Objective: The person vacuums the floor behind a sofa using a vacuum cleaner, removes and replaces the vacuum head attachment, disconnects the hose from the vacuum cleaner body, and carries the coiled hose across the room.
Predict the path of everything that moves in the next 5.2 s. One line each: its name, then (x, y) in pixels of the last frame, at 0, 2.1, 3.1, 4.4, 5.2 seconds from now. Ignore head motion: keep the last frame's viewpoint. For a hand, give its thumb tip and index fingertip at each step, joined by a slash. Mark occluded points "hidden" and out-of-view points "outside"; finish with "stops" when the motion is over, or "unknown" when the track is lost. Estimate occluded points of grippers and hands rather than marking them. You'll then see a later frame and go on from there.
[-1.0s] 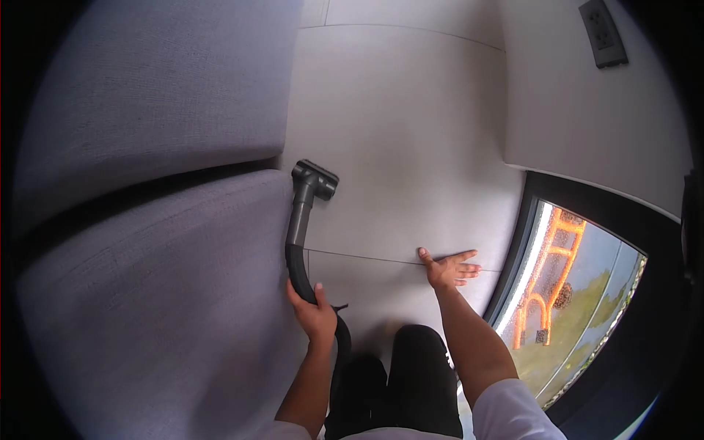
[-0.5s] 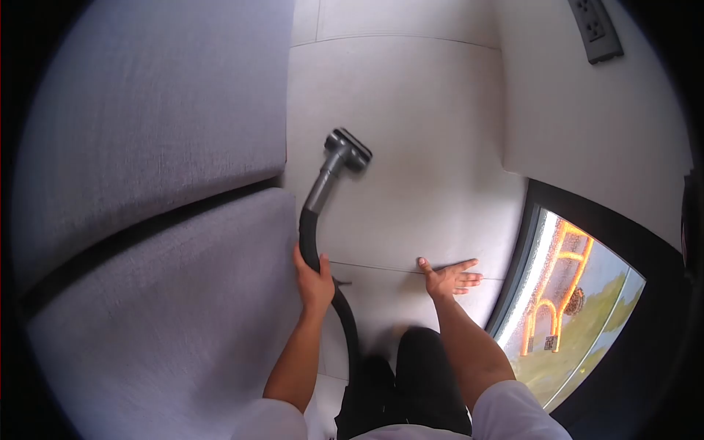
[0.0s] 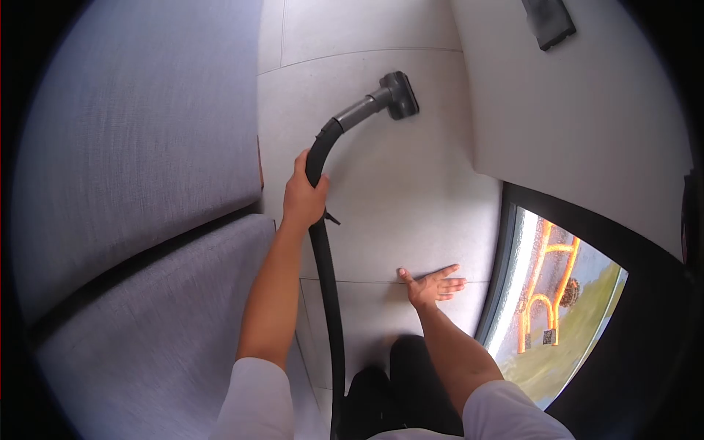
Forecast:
black vacuum hose with brush nozzle: (318, 225) (351, 370) (337, 345) (316, 400) (316, 400)
left hand: (321, 171)/(301, 151) (366, 407)/(354, 402) (337, 396)/(311, 389) outside outside
right hand: (400, 271)/(460, 269) (424, 295)/(406, 291) (388, 315)/(386, 325) unknown

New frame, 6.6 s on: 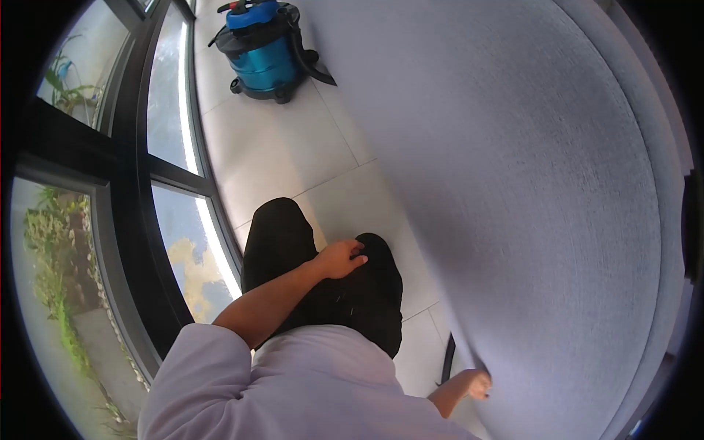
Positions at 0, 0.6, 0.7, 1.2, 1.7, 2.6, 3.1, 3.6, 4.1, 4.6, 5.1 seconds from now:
black vacuum hose with brush nozzle: (449, 354) (451, 371) (452, 372) (392, 269) (371, 210) (342, 143) (328, 117) stops
blue and black canister vacuum cleaner: (262, 49) (262, 49) (262, 49) (262, 49) (261, 52) (261, 31) (253, 36) (254, 37) (256, 37) stops
left hand: (364, 258)/(359, 245) (356, 259)/(351, 249) (357, 258)/(351, 247) (355, 259)/(348, 251) (354, 245)/(347, 234) (306, 25)/(293, 13) (300, 17)/outside (295, 23)/(287, 3) (294, 29)/(289, 6) (295, 29)/(287, 5) outside
right hand: (496, 383)/(494, 391) (440, 337)/(457, 347) (443, 341)/(458, 353) (421, 392)/(435, 391) (406, 355)/(419, 347) (387, 219)/(396, 209) (376, 205)/(391, 198) outside outside outside outside

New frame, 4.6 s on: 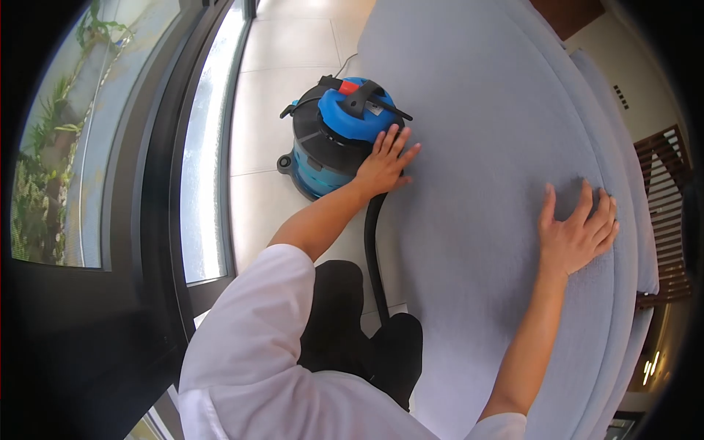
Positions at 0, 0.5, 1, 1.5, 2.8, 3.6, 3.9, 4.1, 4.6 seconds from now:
black vacuum hose with brush nozzle: (375, 280) (375, 280) (375, 280) (375, 280) (375, 280) (388, 250) (389, 247) (390, 250) (410, 246)
blue and black canister vacuum cleaner: (343, 137) (349, 142) (352, 138) (353, 140) (378, 147) (362, 150) (358, 151) (357, 150) (368, 149)
left hand: (406, 181)/(415, 145) (365, 90)/(353, 70) (362, 107)/(358, 85) (367, 125)/(360, 90) (379, 140)/(377, 108) (386, 204)/(373, 173) (385, 206)/(373, 173) (386, 207)/(374, 175) (433, 219)/(410, 185)
right hand: (554, 183)/(586, 184) (566, 186)/(587, 192) (565, 172)/(579, 176) (559, 169)/(575, 175) (416, 186)/(429, 167) (389, 185)/(402, 164) (386, 185)/(400, 165) (392, 174)/(408, 155) (488, 214)/(477, 191)

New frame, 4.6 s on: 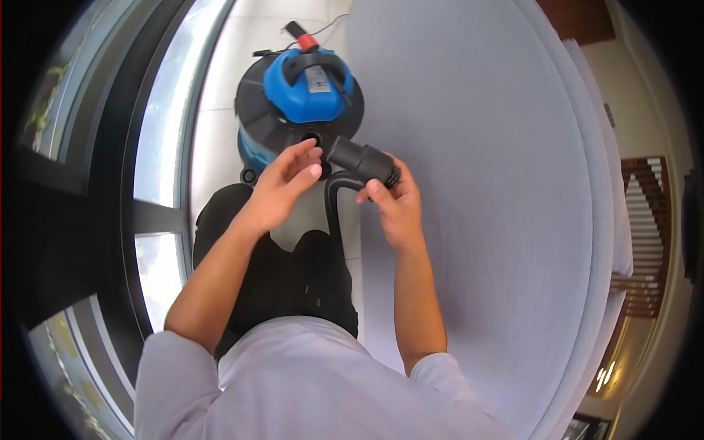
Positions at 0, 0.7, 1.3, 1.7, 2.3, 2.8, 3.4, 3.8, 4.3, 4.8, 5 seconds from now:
black vacuum hose with brush nozzle: (332, 209) (378, 217) (387, 225) (384, 220) (354, 227) (334, 239) (335, 362) (331, 409) (331, 399) (330, 389) (323, 377)
blue and black canister vacuum cleaner: (299, 110) (299, 110) (299, 110) (299, 110) (299, 107) (284, 101) (279, 80) stops
left hand: (321, 174)/(313, 143) (398, 277)/(386, 226) (397, 297)/(399, 245) (395, 297)/(403, 244) (323, 156)/(289, 113) (298, 124)/(273, 89) (321, 352)/(333, 304) (316, 372)/(332, 366) unknown
right hand: (374, 175)/(375, 156) (447, 248)/(424, 233) (457, 285)/(451, 257) (435, 311)/(440, 244) (397, 258)/(401, 249) (356, 287)/(366, 277) (329, 330)/(328, 315) (330, 378)/(321, 361) unknown

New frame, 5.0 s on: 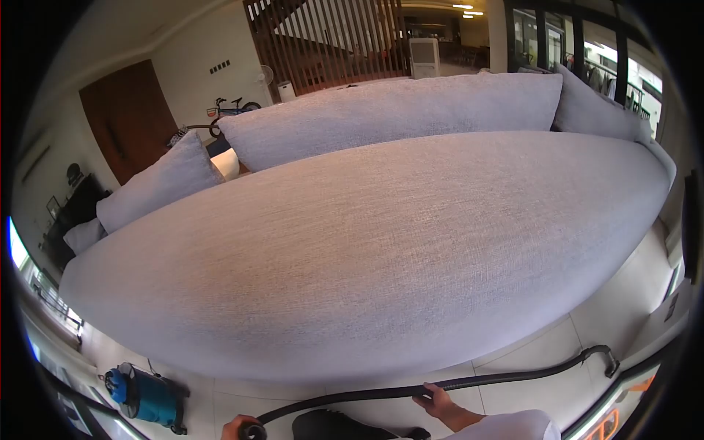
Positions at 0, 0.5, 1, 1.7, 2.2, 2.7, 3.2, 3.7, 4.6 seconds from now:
black vacuum hose with brush nozzle: (401, 392) (362, 403) (336, 409) (261, 424) (199, 399) (76, 296) hidden hidden hidden
left hand: outside/(258, 426) outside/(333, 433) outside (150, 432)/(127, 421) unknown
right hand: (426, 385)/(424, 385) (322, 408)/(317, 410) (429, 376)/(411, 379) (498, 381)/(490, 384) unknown

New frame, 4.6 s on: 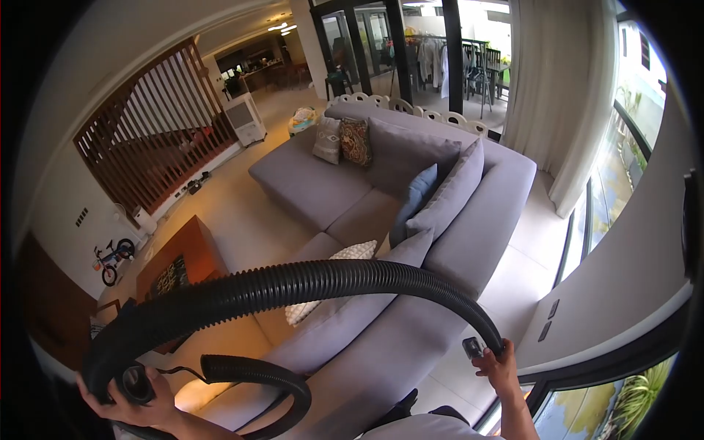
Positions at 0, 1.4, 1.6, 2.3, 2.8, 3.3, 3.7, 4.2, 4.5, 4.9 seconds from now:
black vacuum hose with brush nozzle: (242, 294) (507, 93) (513, 82) (510, 65) (496, 54) (468, 49) (439, 45) (405, 41) (389, 47) (367, 47)
left hand: (138, 363)/(107, 374) (496, 69)/(491, 57) (525, 67)/(516, 55) (523, 64)/(516, 60) (506, 55)/(497, 55) (483, 52)/(480, 53) (448, 49)/(445, 49) (411, 45)/(405, 45) (390, 48)/(382, 50) (369, 48)/(369, 48)
right hand: (488, 349)/(498, 341) (571, 167)/(574, 171) (581, 166)/(585, 170) (567, 116)/(570, 117) (542, 92)/(544, 93) (501, 75)/(501, 74) (475, 65)/(474, 64) (435, 57)/(435, 58) (399, 49)/(399, 49) (372, 50)/(371, 49)

